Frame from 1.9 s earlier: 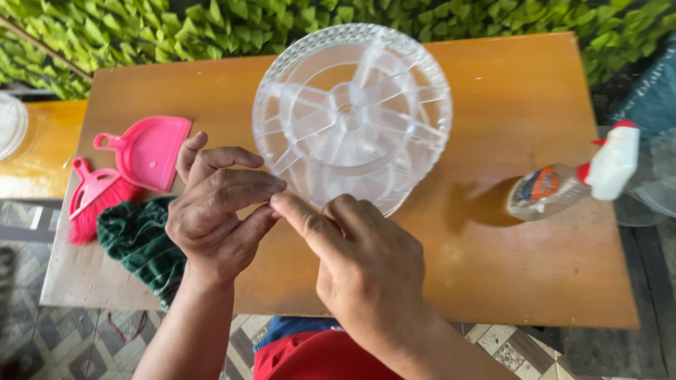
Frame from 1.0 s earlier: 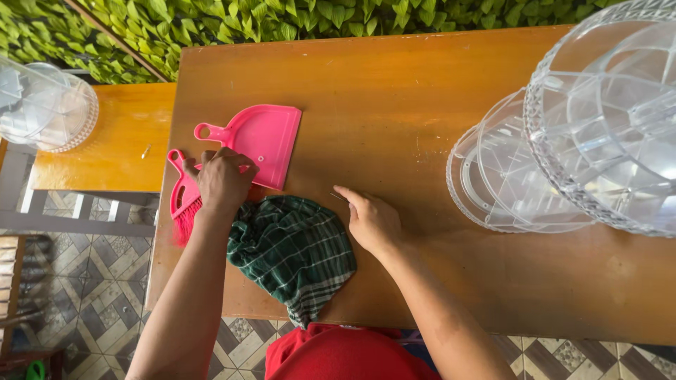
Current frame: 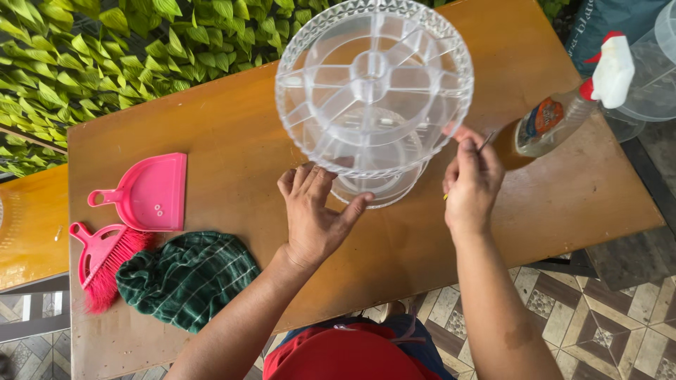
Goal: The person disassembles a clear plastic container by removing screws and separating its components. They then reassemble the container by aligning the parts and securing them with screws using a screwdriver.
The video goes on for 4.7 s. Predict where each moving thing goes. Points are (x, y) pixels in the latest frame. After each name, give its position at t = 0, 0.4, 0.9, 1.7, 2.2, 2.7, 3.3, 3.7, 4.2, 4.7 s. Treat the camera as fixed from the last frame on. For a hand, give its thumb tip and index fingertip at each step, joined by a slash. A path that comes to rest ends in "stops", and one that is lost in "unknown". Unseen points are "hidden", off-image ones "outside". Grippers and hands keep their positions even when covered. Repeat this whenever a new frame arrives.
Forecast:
yellow and black screwdriver: (473, 156) hidden hidden (535, 63) (579, 13) (573, 9) (562, 22) (468, 59) outside outside
left hand: (372, 198)/(341, 172) (325, 146)/(321, 131) (262, 105)/(249, 80) (443, 96)/(425, 56) (457, 103)/(447, 29) (448, 99)/(438, 45) (444, 102)/(435, 54) (440, 106)/(432, 55) (444, 101)/(434, 54) (446, 103)/(438, 51)
right hand: (466, 137)/(453, 128) (439, 182)/(437, 162) (495, 175)/(479, 162) (562, 64)/(550, 54) (516, 52)/(511, 59) (510, 58)/(520, 65) (507, 62)/(505, 67) (488, 65)/(474, 76) (504, 57)/(502, 57) (506, 55)/(521, 48)

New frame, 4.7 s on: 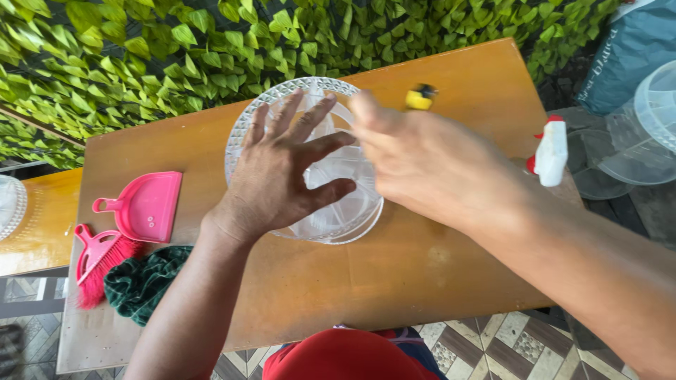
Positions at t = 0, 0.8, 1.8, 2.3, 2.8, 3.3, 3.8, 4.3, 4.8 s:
clear round ribbed lid: (306, 156) (308, 165) (308, 165) (308, 165) (308, 165) (308, 165) (309, 153) (301, 156) (291, 172)
clear plastic organizer body with dividers: (336, 203) (336, 203) (336, 203) (336, 203) (336, 203) (336, 203) (331, 189) (326, 193) (323, 211)
yellow and black screwdriver: (416, 101) hidden (191, 240) (182, 242) (271, 228) (417, 207) (397, 208) (321, 289) (389, 219)
small white ring: hidden (292, 213) (114, 223) (137, 218) (148, 221) stops
left hand: (352, 190)/(350, 141) (311, 224)/(290, 212) (105, 224)/(103, 223) (115, 223)/(113, 222) (155, 240)/(155, 230) (299, 272)/(277, 228) (282, 228)/(275, 218) (244, 168)/(242, 152) (145, 158)/(139, 152)
right hand: (410, 154)/(426, 149) (351, 242)/(307, 223) (202, 251)/(190, 239) (192, 252)/(183, 239) (236, 286)/(227, 281) (409, 207)/(412, 190) (382, 211)/(379, 195) (320, 294)/(305, 269) (416, 230)/(400, 218)

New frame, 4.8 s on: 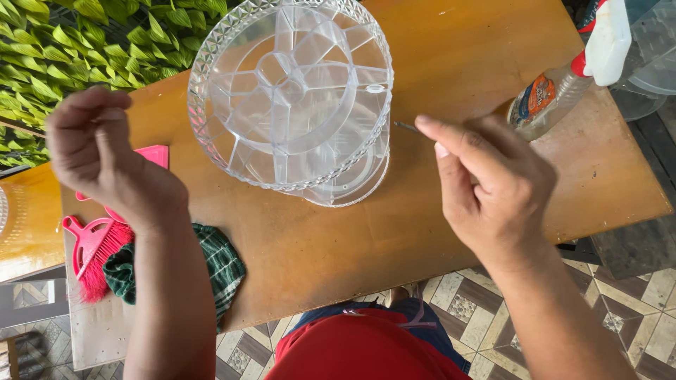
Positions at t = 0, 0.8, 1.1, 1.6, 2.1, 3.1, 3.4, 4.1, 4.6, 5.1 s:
clear round ribbed lid: (290, 90) (286, 108) (289, 109) (286, 110) (285, 111) (291, 121) stops
yellow and black screwdriver: (412, 129) (454, 48) (474, 59) (487, 31) (501, 10) hidden hidden (170, 214) (184, 229) (184, 229)
small white ring: (375, 89) hidden hidden hidden hidden (233, 191) (134, 263) (97, 226) (90, 228) (73, 232)
left hand: (117, 108)/(108, 99) (335, 134)/(336, 72) (341, 141)/(340, 79) (336, 139)/(333, 81) (331, 141)/(331, 82) (256, 191)/(240, 178) (157, 260)/(144, 255) (109, 223)/(106, 223) (103, 202)/(99, 193) (139, 200)/(162, 143)
right hand: (445, 136)/(426, 123) (391, 85)/(408, 100) (412, 95)/(421, 103) (401, 96)/(406, 111) (403, 77)/(364, 104) (310, 202)/(251, 184) (199, 275)/(135, 254) (177, 235)/(154, 218) (196, 245)/(184, 239) (398, 158)/(410, 119)

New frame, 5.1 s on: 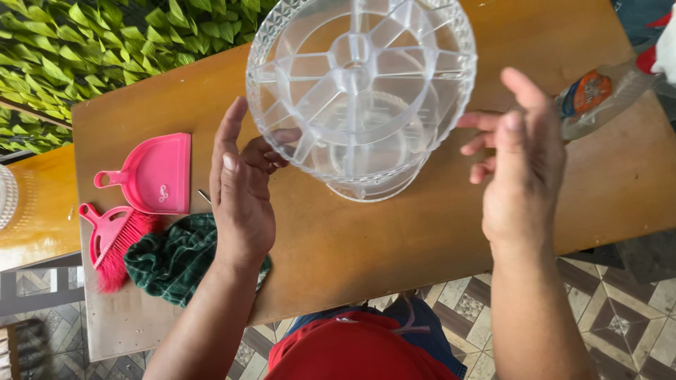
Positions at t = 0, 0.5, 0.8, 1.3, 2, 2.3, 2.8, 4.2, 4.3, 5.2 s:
clear round ribbed lid: (360, 74) (375, 79) (482, 28) outside outside (562, 2) (562, 21) stops
yellow and black screwdriver: (206, 197) (206, 197) (206, 197) (206, 197) (206, 197) (206, 197) (206, 197) (206, 197) (206, 197) (239, 212)
spray bottle with white and red trigger: (602, 93) (602, 93) (602, 93) (602, 93) (602, 93) (602, 93) (629, 85) outside stops
left hand: (233, 156)/(242, 105) (321, 156)/(260, 102) (444, 90)/(329, 3) outside (656, 97)/(614, 59) (652, 109)/(610, 76) (641, 119)/(625, 93) (258, 240)/(261, 234) (247, 243)/(249, 238) (233, 230)/(217, 216)
right hand: (514, 120)/(512, 85) (535, 114)/(548, 50) outside outside outside (624, 16)/outside (652, 104)/outside (359, 248)/(361, 248) (339, 254)/(341, 254) (256, 235)/(260, 224)

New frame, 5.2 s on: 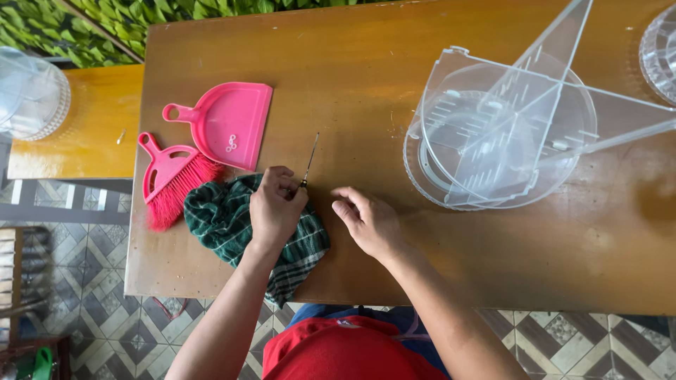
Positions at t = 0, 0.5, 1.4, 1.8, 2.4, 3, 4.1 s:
clear plastic organizer body with dividers: (512, 132) (512, 132) (534, 114) (534, 119) (540, 125) (536, 136) (510, 130)
yellow and black screwdriver: (306, 174) (505, 250) (560, 197) (558, 204) (557, 198) (551, 181) (566, 171)
left hand: (305, 192)/(293, 173) (438, 234)/(432, 206) (473, 185)/(469, 175) (464, 180)/(462, 167) (439, 142)/(443, 139) (622, 118)/(633, 107) (611, 107)/(626, 103)
right hand: (335, 204)/(337, 193) (502, 248)/(490, 240) (613, 214)/(611, 206) (615, 220)/(613, 212) (600, 217)/(606, 192) (586, 213)/(595, 189) (621, 189)/(622, 166)

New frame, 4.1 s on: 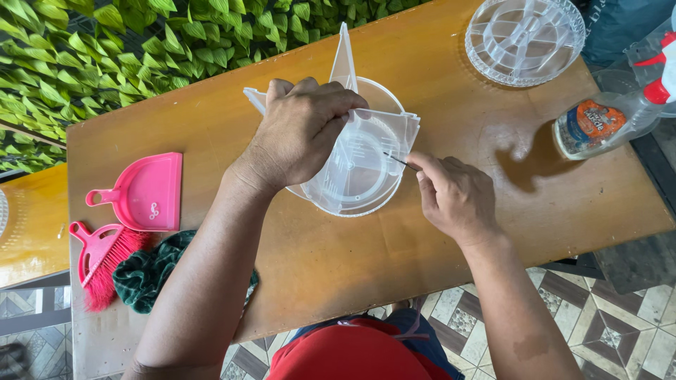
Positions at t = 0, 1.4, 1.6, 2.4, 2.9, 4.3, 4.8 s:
clear plastic organizer body with dividers: (346, 142) (374, 141) (374, 141) (374, 141) (346, 138) (330, 128) (326, 134)
yellow and black screwdriver: (405, 163) hidden hidden (345, 245) (434, 169) (494, 158) (439, 164)
small white ring: hidden (185, 234) (154, 230) (164, 223) stops
left hand: (346, 116)/(363, 109) (174, 239)/(169, 235) (144, 232)/(140, 228) (222, 237)/(213, 222) (335, 205)/(324, 196) (333, 193)/(309, 180) (352, 204)/(341, 195)
right hand: (418, 169)/(404, 152) (183, 249)/(160, 230) (176, 249)/(158, 230) (342, 245)/(345, 236) (417, 167)/(418, 148) (483, 163)/(484, 163) (437, 183)/(434, 181)

